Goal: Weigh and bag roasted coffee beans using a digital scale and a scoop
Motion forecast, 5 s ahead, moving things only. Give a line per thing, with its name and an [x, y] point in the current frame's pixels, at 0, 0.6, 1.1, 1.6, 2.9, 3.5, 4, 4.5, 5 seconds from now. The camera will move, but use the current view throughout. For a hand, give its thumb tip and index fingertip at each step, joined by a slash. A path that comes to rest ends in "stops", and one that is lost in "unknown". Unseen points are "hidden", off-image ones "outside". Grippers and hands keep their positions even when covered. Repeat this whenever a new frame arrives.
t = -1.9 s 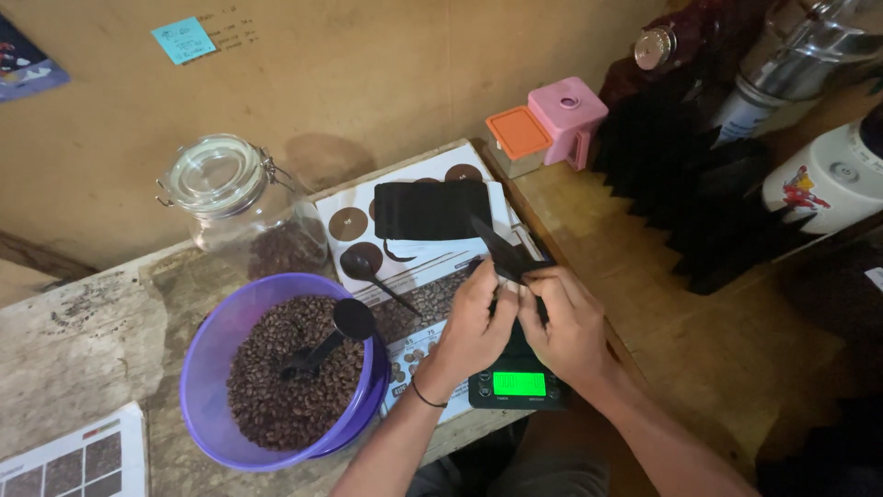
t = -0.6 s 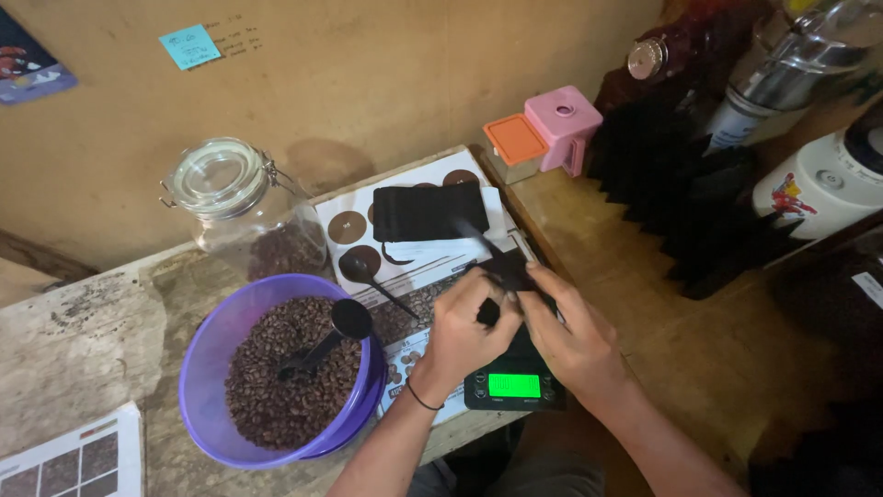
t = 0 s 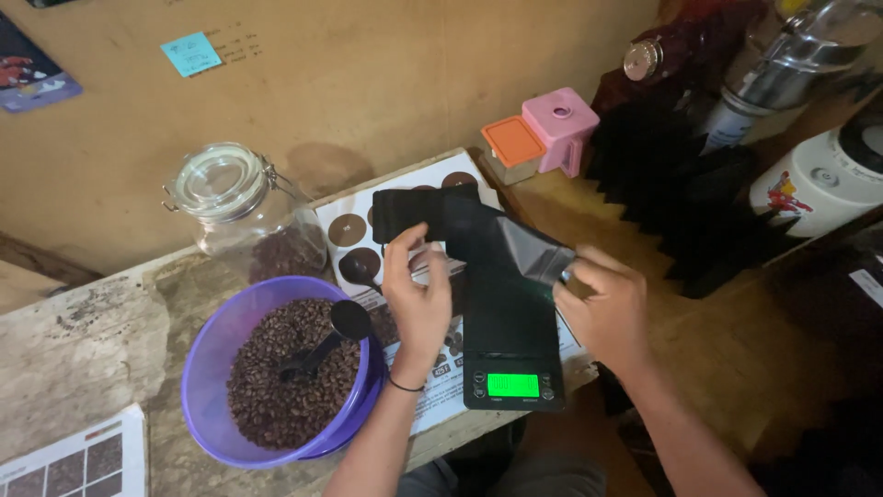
black foil-lined coffee pouch: [513, 248] [505, 261] [507, 254] [495, 299] [418, 442] outside outside outside [164, 469]
black plastic measuring scoop: [323, 347] [323, 347] [323, 347] [323, 347] [323, 347] [309, 361] [300, 337] [302, 365] [276, 349]
left hand: [435, 251]/[429, 233] [432, 245]/[436, 241] [449, 245]/[437, 223] [510, 297]/[494, 269] [468, 490]/[402, 393] outside/[222, 478] outside/[151, 483] outside/[136, 466] [211, 469]/[137, 451]
right hand: [554, 280]/[561, 288] [536, 279]/[542, 284] [551, 279]/[557, 276] [504, 305]/[510, 304] [460, 428]/[398, 362] [320, 356]/[295, 358] [308, 335]/[286, 341] [300, 380]/[280, 367] [276, 366]/[255, 348]

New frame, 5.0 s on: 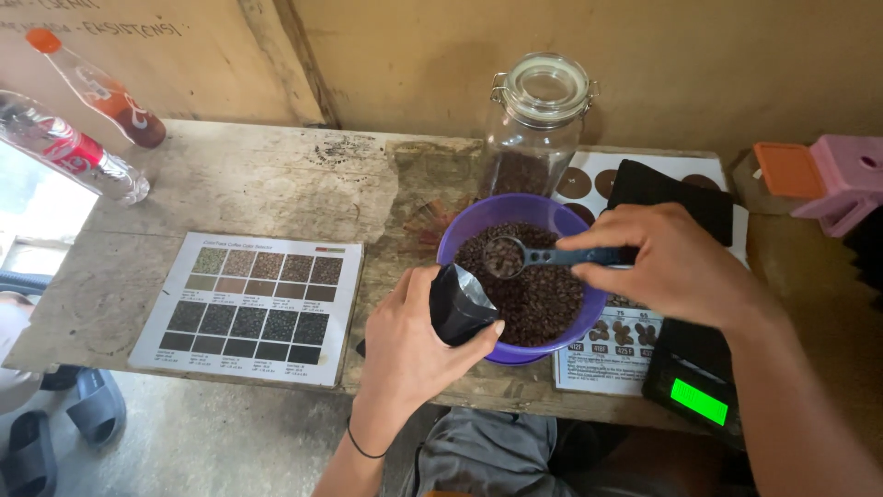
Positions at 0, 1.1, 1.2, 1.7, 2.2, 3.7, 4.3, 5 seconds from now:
black foil-lined coffee pouch: [461, 305] [456, 325] [456, 326] [465, 314] [470, 305] [465, 295] [466, 300] [458, 314]
black plastic measuring scoop: [552, 257] [526, 253] [514, 276] [549, 267] [516, 283] [549, 250] [516, 280] [531, 288]
left hand: [496, 325]/[446, 281] [498, 347]/[442, 292] [497, 348]/[440, 297] [505, 335]/[446, 282] [512, 320]/[448, 277] [502, 309]/[447, 272] [509, 313]/[447, 269] [499, 330]/[440, 284]
right hand: [576, 271]/[554, 247] [550, 269]/[536, 262] [531, 288]/[510, 273] [569, 279]/[550, 260] [545, 297]/[525, 284] [579, 263]/[561, 250] [560, 297]/[533, 279] [552, 290]/[533, 284]

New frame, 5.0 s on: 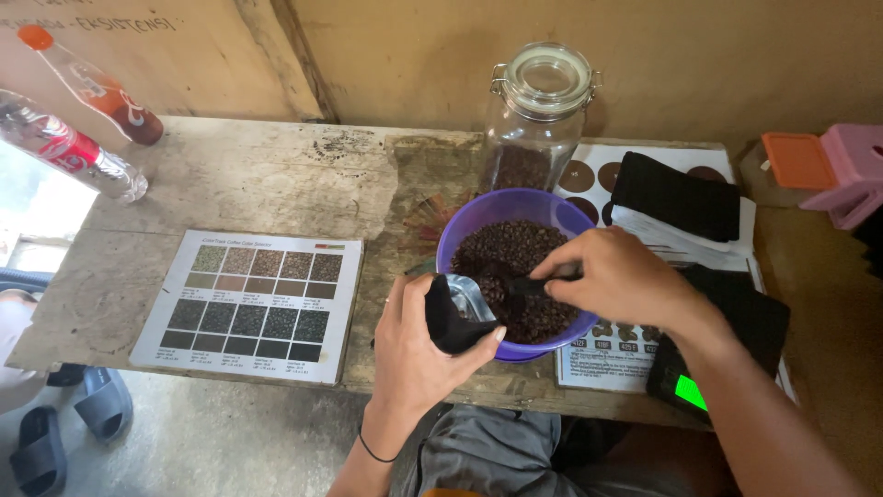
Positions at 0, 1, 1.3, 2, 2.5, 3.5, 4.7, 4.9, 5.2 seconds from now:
black foil-lined coffee pouch: [458, 313] [460, 310] [471, 334] [589, 346] [745, 314] [772, 300] [767, 306] stops
black plastic measuring scoop: [533, 286] [514, 273] [517, 256] [543, 279] stops
left hand: [500, 330]/[439, 283] [502, 325]/[441, 280] [519, 347]/[453, 298] [663, 365]/[577, 311] [722, 314]/[710, 317] [733, 297]/[741, 295] [715, 302]/[717, 301] stops
right hand: [554, 288]/[534, 282] [561, 283]/[536, 276] [547, 267]/[526, 260] [640, 409]/[652, 385] [804, 336]/[807, 337] [811, 339]/[812, 336] [791, 348]/[810, 346] [790, 346]/[802, 347] [788, 348]/[800, 348]

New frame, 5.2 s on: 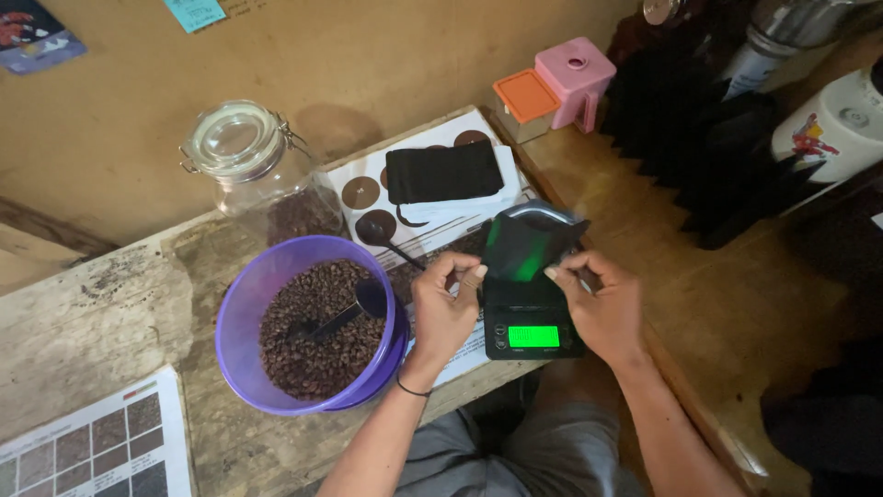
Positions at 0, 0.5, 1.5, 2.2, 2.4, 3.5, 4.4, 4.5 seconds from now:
black foil-lined coffee pouch: [528, 244] [522, 245] [539, 229] [541, 235] [540, 234] [539, 234] [549, 233] [548, 234]
left hand: [482, 267]/[480, 266] [484, 253]/[484, 257] [508, 240]/[508, 240] [504, 234]/[502, 232] [503, 235]/[502, 232] [463, 244]/[467, 231] [511, 229]/[519, 229] [518, 230]/[523, 230]
right hand: [552, 272]/[557, 268] [551, 272]/[561, 263] [569, 246]/[575, 244] [577, 237]/[582, 236] [572, 239]/[578, 239] [600, 251]/[595, 246] [578, 232]/[584, 235] [575, 235]/[580, 241]

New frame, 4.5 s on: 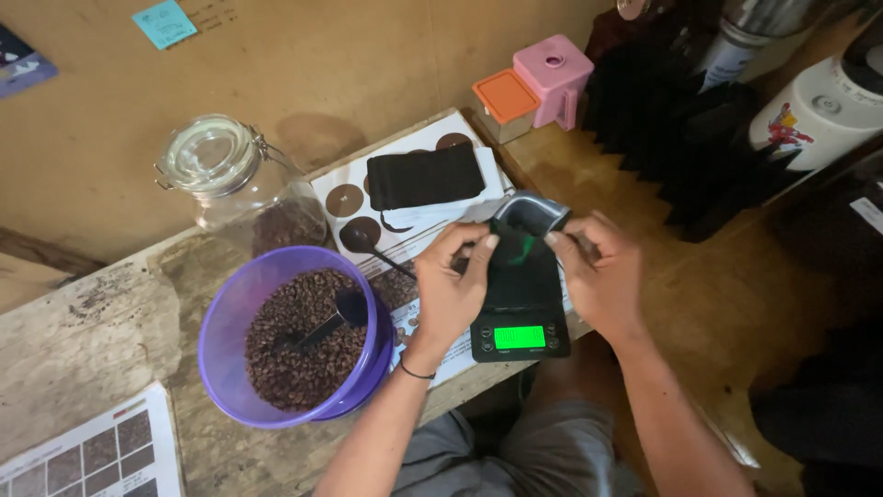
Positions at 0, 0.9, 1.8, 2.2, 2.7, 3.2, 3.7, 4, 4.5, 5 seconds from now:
black foil-lined coffee pouch: [524, 236] [527, 231] [527, 240] [529, 258] [518, 270] [519, 281] [518, 276] [515, 279] [516, 288] [516, 294]
left hand: [491, 234]/[496, 234] [485, 251]/[487, 251] [491, 253]/[493, 247] [518, 263]/[512, 235] [514, 259]/[515, 249] [508, 254]/[508, 259] [516, 253]/[510, 259] [507, 244]/[503, 261] [507, 249]/[512, 254] [508, 252]/[505, 257]
right hand: [551, 236]/[556, 242] [556, 244]/[567, 242] [548, 258]/[561, 267] [543, 258]/[547, 251] [543, 249]/[545, 250] [534, 248]/[538, 244] [526, 252]/[530, 242] [524, 252]/[530, 256] [538, 250]/[543, 262] [535, 255]/[538, 259]

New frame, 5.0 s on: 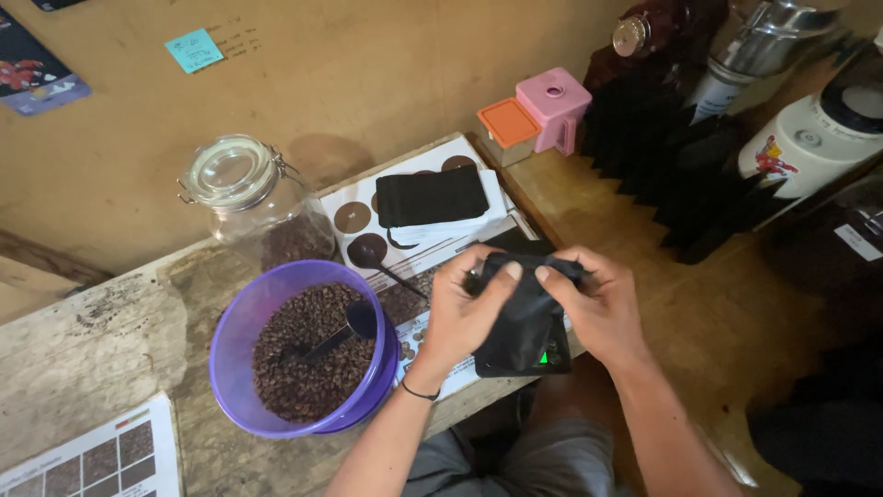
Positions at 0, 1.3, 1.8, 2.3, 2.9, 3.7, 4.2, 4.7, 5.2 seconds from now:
black foil-lined coffee pouch: [521, 306] [550, 298] [632, 272] [739, 255] [729, 230] [727, 230] [723, 229] [723, 229] hidden
left hand: [516, 266]/[513, 270] [525, 266]/[534, 283] [631, 269]/[619, 272] [747, 255]/[731, 257] [729, 248]/[698, 228] [728, 246]/[701, 229] [729, 264]/[697, 233] [513, 243]/[514, 227] [442, 248]/[432, 213]
right hand: [540, 269]/[542, 274] [598, 266]/[601, 276] [685, 250]/[700, 230] [709, 271]/[766, 271] [711, 256]/[766, 248] [711, 265]/[754, 259] [709, 266]/[751, 269] [614, 250]/[628, 277] [472, 225]/[452, 204]

